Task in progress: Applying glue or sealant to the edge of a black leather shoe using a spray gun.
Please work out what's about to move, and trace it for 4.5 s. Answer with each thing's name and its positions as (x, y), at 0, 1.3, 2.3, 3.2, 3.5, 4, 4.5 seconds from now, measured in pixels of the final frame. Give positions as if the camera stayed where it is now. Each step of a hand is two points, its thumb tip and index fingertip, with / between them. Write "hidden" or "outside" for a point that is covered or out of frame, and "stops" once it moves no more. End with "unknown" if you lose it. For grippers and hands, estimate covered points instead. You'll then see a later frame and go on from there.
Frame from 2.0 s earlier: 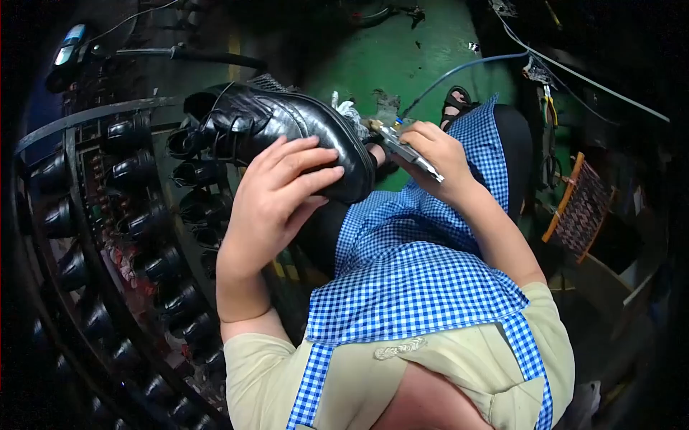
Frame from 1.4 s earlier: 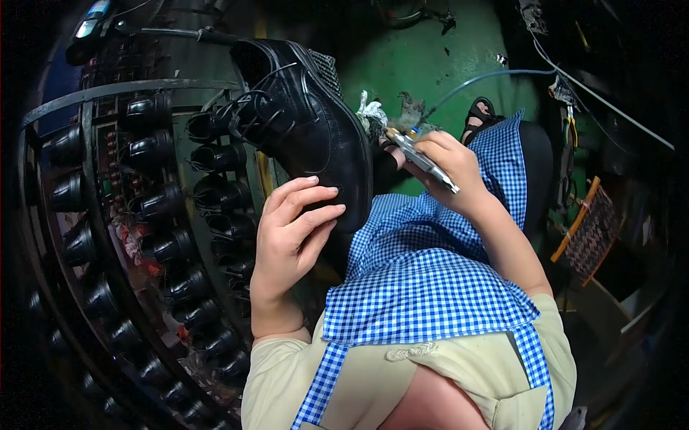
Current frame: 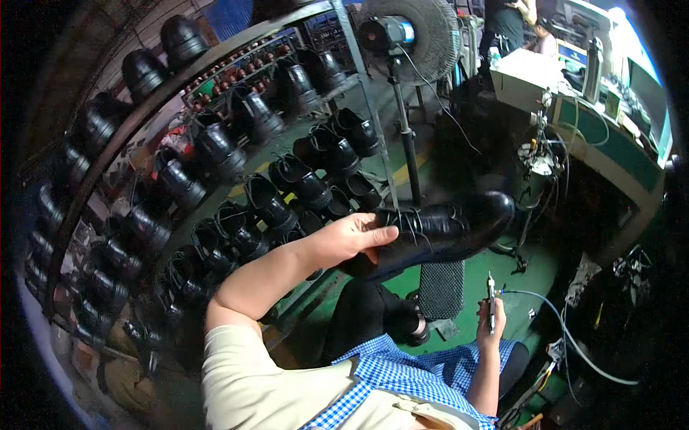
metal spray gun with hose: (491, 301) (494, 301) (474, 302) (467, 300) (449, 317) (480, 340) (462, 326)
black leather shoe: (431, 233) (249, 9) (234, 10) hidden hidden hidden hidden
black leather shoe: (183, 41) (183, 41) (182, 56) (440, 254) (437, 263) stops
left hand: (394, 232)/(401, 238) outside (126, 31)/(132, 26) (419, 305)/(409, 300) (400, 345)/(402, 336) (445, 345)/(451, 350) (456, 306)/(469, 310)
right hand: (484, 303)/(484, 304) (486, 301)/(488, 305) (463, 298)/(464, 298) (457, 300)/(465, 295) (437, 317)/(445, 309) (467, 338)/(475, 336) (454, 335)/(470, 323)

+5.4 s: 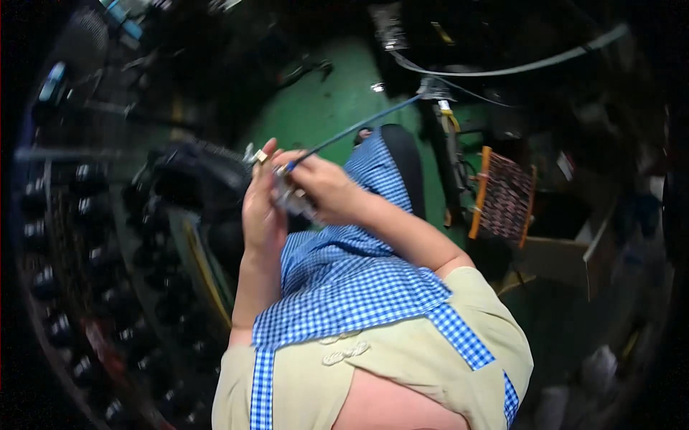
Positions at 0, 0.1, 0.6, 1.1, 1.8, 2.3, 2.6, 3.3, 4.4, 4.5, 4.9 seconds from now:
metal spray gun with hose: (286, 188) (294, 182) (282, 165) (286, 165) (288, 163) (282, 178) (291, 183) (267, 169) (301, 215) (303, 213) (307, 191)
black leather shoe: (199, 181) (199, 181) (199, 181) (199, 181) (199, 181) (200, 178) (201, 177) (200, 179) (199, 172) (200, 167) (235, 164)
left hand: (261, 168)/(272, 145) (261, 175)/(266, 149) (294, 211)/(313, 204) (297, 209)/(315, 202) (244, 209)/(213, 195) (231, 230)/(215, 213) (227, 247)/(210, 229) (224, 248)/(213, 238) (223, 230)/(231, 213) (225, 222)/(236, 204) (233, 171)/(235, 150)
right hand: (299, 204)/(282, 172) (296, 198)/(285, 166) (272, 188)/(277, 147) (276, 183)/(284, 148) (278, 173)/(273, 157) (282, 186)/(281, 175) (285, 195)/(290, 186) (253, 189)/(266, 185) (292, 230)/(291, 211) (290, 227)/(297, 211) (291, 204)/(299, 188)

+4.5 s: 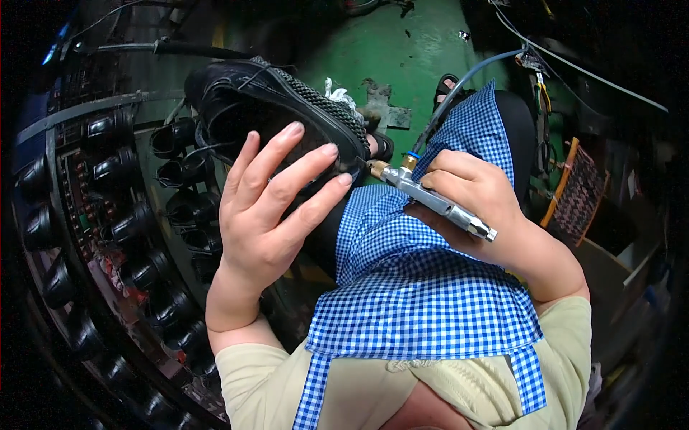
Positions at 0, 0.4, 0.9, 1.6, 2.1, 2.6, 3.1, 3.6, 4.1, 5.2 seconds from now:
metal spray gun with hose: (433, 200) (447, 174) (391, 68) (371, 59) (355, 78) (352, 114) (357, 113) (345, 114) (362, 156) (450, 210)
black leather shoe: (274, 113) (334, 112) (282, 144) (275, 137) (274, 140) (273, 142) (270, 141) (272, 141) (268, 142) (289, 141)
ribbed rotating shoe platform: (314, 97) (317, 95) (320, 92) (309, 90) (306, 80) stops
left hand: (318, 199)/(342, 178) (341, 127)/(353, 97) (295, 16)/(275, 10) (269, 17)/(250, 13) (262, 16)/(242, 16) (251, 14)/(233, 16) (245, 17)/(227, 19) (239, 20)/(222, 24) (238, 19)/(221, 24) (208, 47)/(186, 43)
right hand: (411, 214)/(428, 197) (419, 186)/(437, 168) (359, 80)/(385, 81) (342, 69)/(365, 71) (328, 91)/(352, 90) (330, 129)/(351, 121) (336, 127)/(354, 116) (323, 128)/(339, 117) (342, 169)/(360, 158) (428, 228)/(436, 204)

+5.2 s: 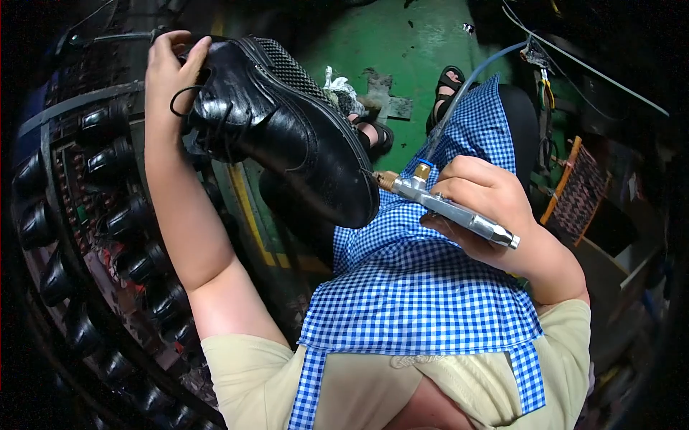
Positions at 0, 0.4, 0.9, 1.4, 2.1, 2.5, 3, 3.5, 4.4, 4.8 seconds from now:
metal spray gun with hose: (447, 209) (441, 209) (433, 214) (446, 227) (475, 155) (421, 52) (377, 51) (364, 72) (349, 131) (392, 115)
black leather shoe: (285, 131) (273, 125) (273, 122) (279, 123) (358, 80) (322, 76) (289, 85) (291, 85) hidden hidden
ribbed rotating shoe platform: (291, 70) (288, 71) (287, 71) (282, 69) hidden hidden hidden (310, 125) (314, 79) (314, 79)
left hand: (201, 38)/(179, 34) (299, 233)/(320, 200) (305, 221)/(333, 184) (316, 214)/(356, 184) (371, 105)/(365, 46) (342, 17)/outside outside outside unknown
right hand: (423, 226)/(432, 202) (418, 225)/(428, 202) (415, 227)/(423, 204) (429, 242)/(442, 220) (454, 157)/(468, 147) (391, 61)/(409, 59) (349, 61)/(368, 63) (341, 85)/(358, 83) (332, 144)/(345, 134) (374, 124)/(387, 113)

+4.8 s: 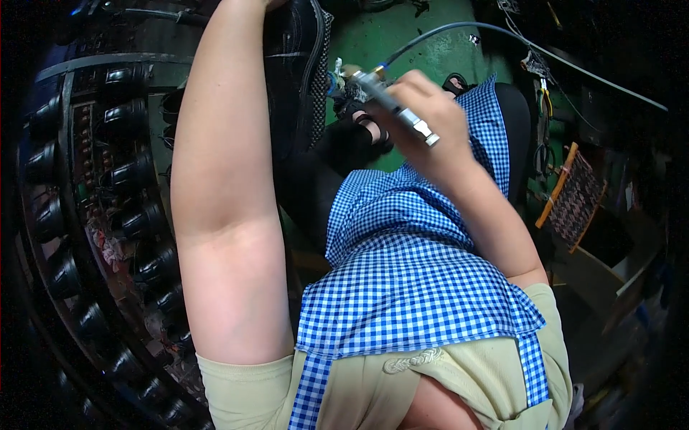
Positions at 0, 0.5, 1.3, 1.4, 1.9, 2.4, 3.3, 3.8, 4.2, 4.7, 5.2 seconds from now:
metal spray gun with hose: (392, 104) (431, 85) (367, 109) (358, 113) (353, 121) (350, 129) (347, 100) (355, 117) (367, 115) (361, 118) (365, 86)
black leather shoe: hidden (288, 80) (265, 103) (264, 104) stops
ribbed rotating shoe platform: (321, 86) (288, 45) (307, 50) stops
right hand: (375, 112)/(387, 102) (421, 91)/(433, 83) (349, 124)/(357, 106) (339, 127)/(347, 107) (335, 132)/(341, 112) (334, 137)/(341, 116) (343, 102)/(341, 83) (357, 127)/(357, 115) (348, 132)/(352, 110) (342, 134)/(346, 113) (348, 111)/(348, 94)

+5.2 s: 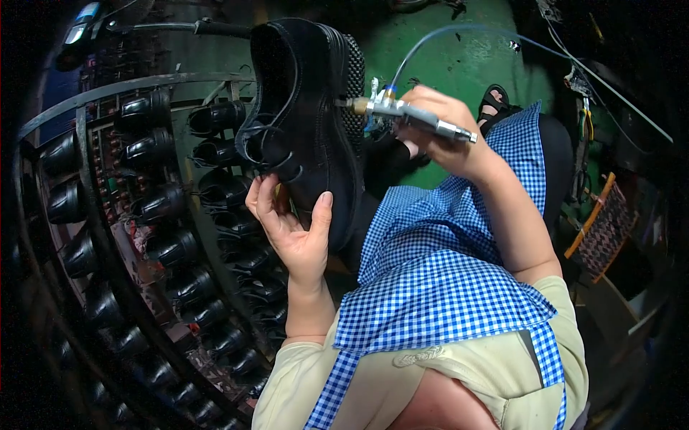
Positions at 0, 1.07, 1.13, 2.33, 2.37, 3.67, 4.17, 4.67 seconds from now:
metal spray gun with hose: (415, 115) (420, 96) (421, 98) (435, 138) (437, 137) (459, 91) (468, 29) (429, 81)
black leather shoe: (304, 129) (315, 128) (316, 130) (296, 143) (297, 143) (39, 276) (41, 272) hidden
black leather shoe: hidden hidden hidden hidden hidden (60, 308) (64, 334) (100, 389)
left hand: (326, 197)/(269, 171) (306, 90)/(283, 73) (320, 78)/(301, 71) (343, 233)/(322, 220) (345, 233)/(324, 219) unknown
right hand: (396, 140)/(397, 123) (412, 108)/(413, 88) (414, 110)/(416, 89) (425, 149)/(421, 129) (427, 147)/(422, 127) (444, 95)/(447, 94) (449, 36)/(444, 34) (414, 102)/(406, 79)

